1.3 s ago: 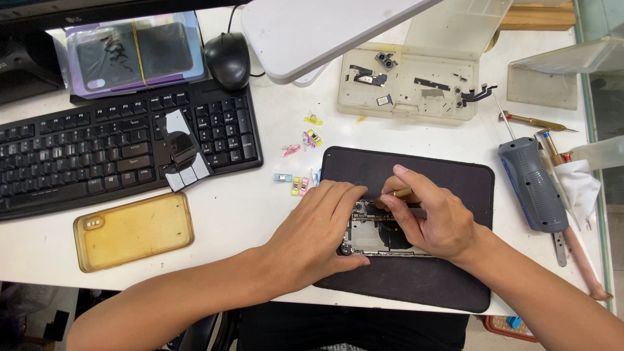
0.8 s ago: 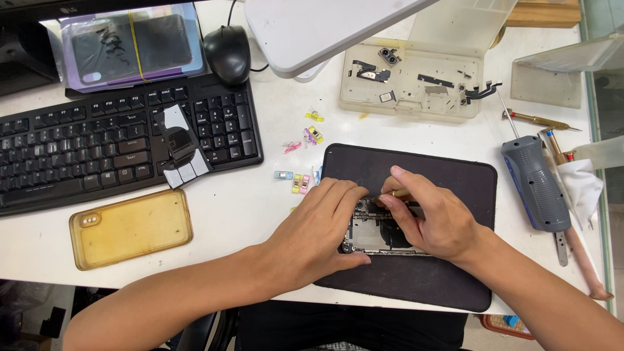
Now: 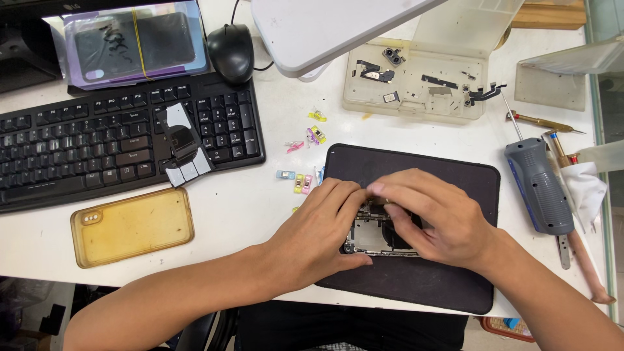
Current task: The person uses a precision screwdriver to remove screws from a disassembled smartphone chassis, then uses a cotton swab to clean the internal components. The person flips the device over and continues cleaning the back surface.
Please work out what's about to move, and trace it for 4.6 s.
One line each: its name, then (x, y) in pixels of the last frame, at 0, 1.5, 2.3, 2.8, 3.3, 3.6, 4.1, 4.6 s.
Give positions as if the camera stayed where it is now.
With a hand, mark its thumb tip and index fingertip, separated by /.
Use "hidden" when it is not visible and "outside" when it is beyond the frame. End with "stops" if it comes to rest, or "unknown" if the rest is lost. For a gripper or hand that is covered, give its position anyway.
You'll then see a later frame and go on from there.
left hand: (365, 266)/(367, 194) (364, 266)/(367, 203) (363, 266)/(365, 205) (361, 265)/(360, 203) (359, 265)/(360, 198) (358, 265)/(358, 193) (359, 266)/(356, 187) (357, 268)/(360, 188)
right hand: (385, 205)/(378, 183) (388, 208)/(369, 186) (383, 200)/(375, 172) (365, 200)/(367, 167) (367, 193)/(373, 167) (362, 206)/(362, 178) (370, 195)/(369, 171) (382, 196)/(383, 171)

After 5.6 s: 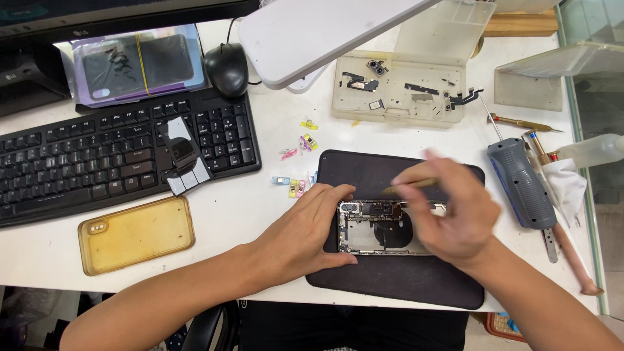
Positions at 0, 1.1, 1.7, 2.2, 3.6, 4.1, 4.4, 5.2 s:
brass screwdriver with black cap: (413, 184) (422, 99) (430, 108) (400, 282) (385, 278) (389, 230) (382, 223) (380, 226)
open smartphone chassis: (390, 227) (397, 238) (396, 239) (390, 233) (390, 233) (378, 238) stops
left hand: (351, 264)/(352, 191) (353, 274)/(353, 193) (358, 278)/(351, 194) (353, 244)/(366, 235) (353, 224)/(357, 230) (352, 279)/(352, 200) (346, 268)/(350, 199) (348, 269)/(350, 210)
right hand: (401, 180)/(429, 146) (404, 108)/(407, 102) (408, 121)/(412, 113) (383, 259)/(372, 240) (378, 253)/(369, 233) (365, 230)/(359, 220) (363, 223)/(357, 215) (360, 222)/(357, 214)

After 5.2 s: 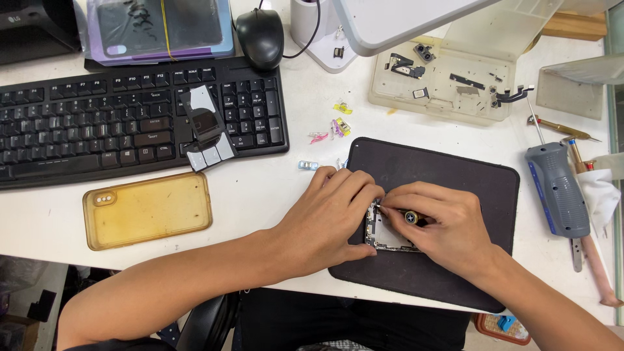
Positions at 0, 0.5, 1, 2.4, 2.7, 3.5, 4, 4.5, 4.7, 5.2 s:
brass screwdriver with black cap: (409, 216) (407, 232) (396, 243) (408, 254) (402, 251) (547, 214) (518, 198) (543, 223) stops
copper screwdriver with blue band: (578, 160) (578, 160) (578, 160) (578, 160) (578, 160) (578, 160) (578, 160) (568, 147) (564, 143) outside
open smartphone chassis: (408, 230) (422, 224) (424, 222) (437, 217) (437, 217) (442, 219) (451, 229) (454, 235) stops
left hand: (371, 259)/(380, 197) (371, 257)/(381, 193) (369, 257)/(380, 199) (374, 254)/(378, 212) (376, 255)/(379, 212) (374, 250)/(380, 210) (387, 252)/(382, 216) (389, 251)/(388, 221) stops
right hand: (388, 211)/(385, 202) (387, 219)/(389, 212) (392, 226)/(387, 214) (402, 238)/(395, 217) (398, 237)/(389, 213) (536, 233)/(532, 193) (526, 210)/(537, 199) (584, 156)/(583, 154) (577, 156)/(574, 154) outside

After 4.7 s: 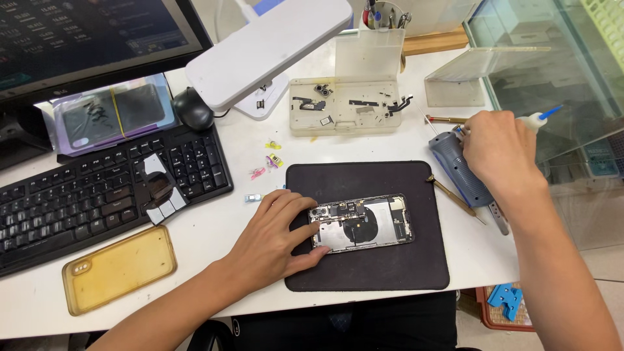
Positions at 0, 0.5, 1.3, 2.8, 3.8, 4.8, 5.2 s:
copper screwdriver with blue band: (462, 131) (500, 72) (373, 90) (347, 185) (345, 202) (342, 215) (345, 211)
left hand: (324, 252)/(317, 227) (325, 251)/(317, 230) (323, 251)/(315, 229) (316, 241)/(315, 227) stops
right hand: (473, 138)/(472, 138) (490, 81)/(497, 82) (365, 91)/(380, 56) (341, 193)/(344, 153) (336, 212)/(341, 175) (339, 225)/(337, 195) (341, 222)/(340, 188)

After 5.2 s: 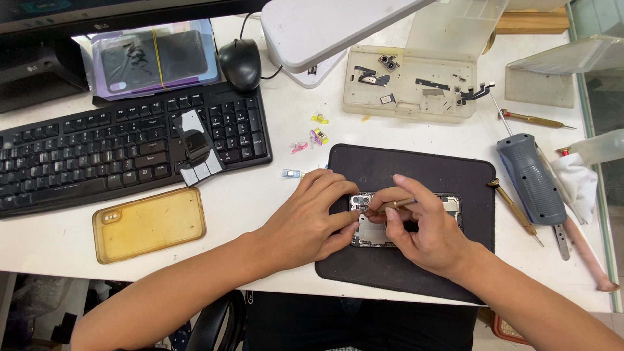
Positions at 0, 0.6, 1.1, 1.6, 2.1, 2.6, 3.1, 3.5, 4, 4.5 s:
copper screwdriver with blue band: (395, 204) (386, 211) (377, 205) (366, 198) hidden hidden hidden hidden hidden (385, 200)
open smartphone chassis: (405, 221) (405, 222) (383, 236) (382, 232) (385, 233) (384, 235) (380, 233) (381, 234) (377, 232) (390, 227)
left hand: (357, 231)/(356, 219) (356, 232)/(355, 218) (357, 234)/(352, 221) (355, 235)/(356, 216) (357, 235)/(355, 219) (353, 231)/(350, 219) (358, 239)/(358, 218) (361, 241)/(361, 218) (359, 246)/(355, 222) (355, 235)/(359, 209)
right hand: (386, 214)/(396, 179) (380, 220)/(387, 187) (362, 215)/(347, 181) (369, 214)/(360, 178) (368, 217)/(352, 189) (375, 214)/(354, 191) (374, 211)/(354, 185) (373, 211)/(355, 183) (371, 214)/(351, 188) (379, 206)/(385, 169)

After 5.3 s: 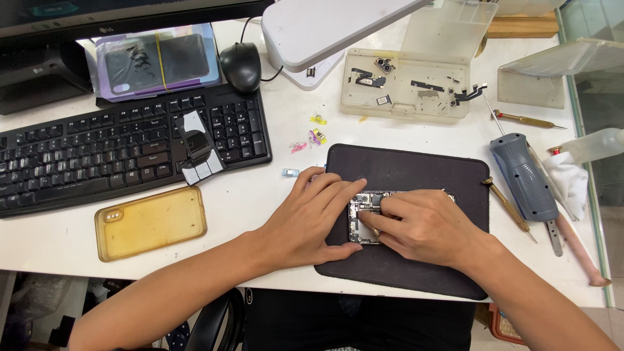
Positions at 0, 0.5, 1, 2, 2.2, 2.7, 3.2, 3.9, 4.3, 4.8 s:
copper screwdriver with blue band: (375, 230) (376, 218) (479, 172) (457, 162) (454, 155) (443, 149) (427, 140) (442, 146) stops
open smartphone chassis: (390, 218) (385, 227) (406, 222) (409, 221) (408, 221) (408, 225) (408, 226) (411, 228) (405, 227) (406, 225)
left hand: (356, 253)/(362, 181) (356, 253)/(361, 176) (355, 254)/(371, 187) (358, 254)/(365, 212) (357, 254)/(380, 207) (363, 259)/(383, 197) (360, 255)/(381, 195) (360, 258)/(384, 196) stops
right hand: (378, 232)/(365, 216) (364, 215)/(367, 198) (466, 174)/(469, 147) (444, 162)/(441, 149) (442, 156)/(441, 143) (433, 151)/(433, 143) (415, 144)/(412, 136) (421, 244)/(424, 180) (412, 228)/(400, 185) (414, 224)/(400, 195)

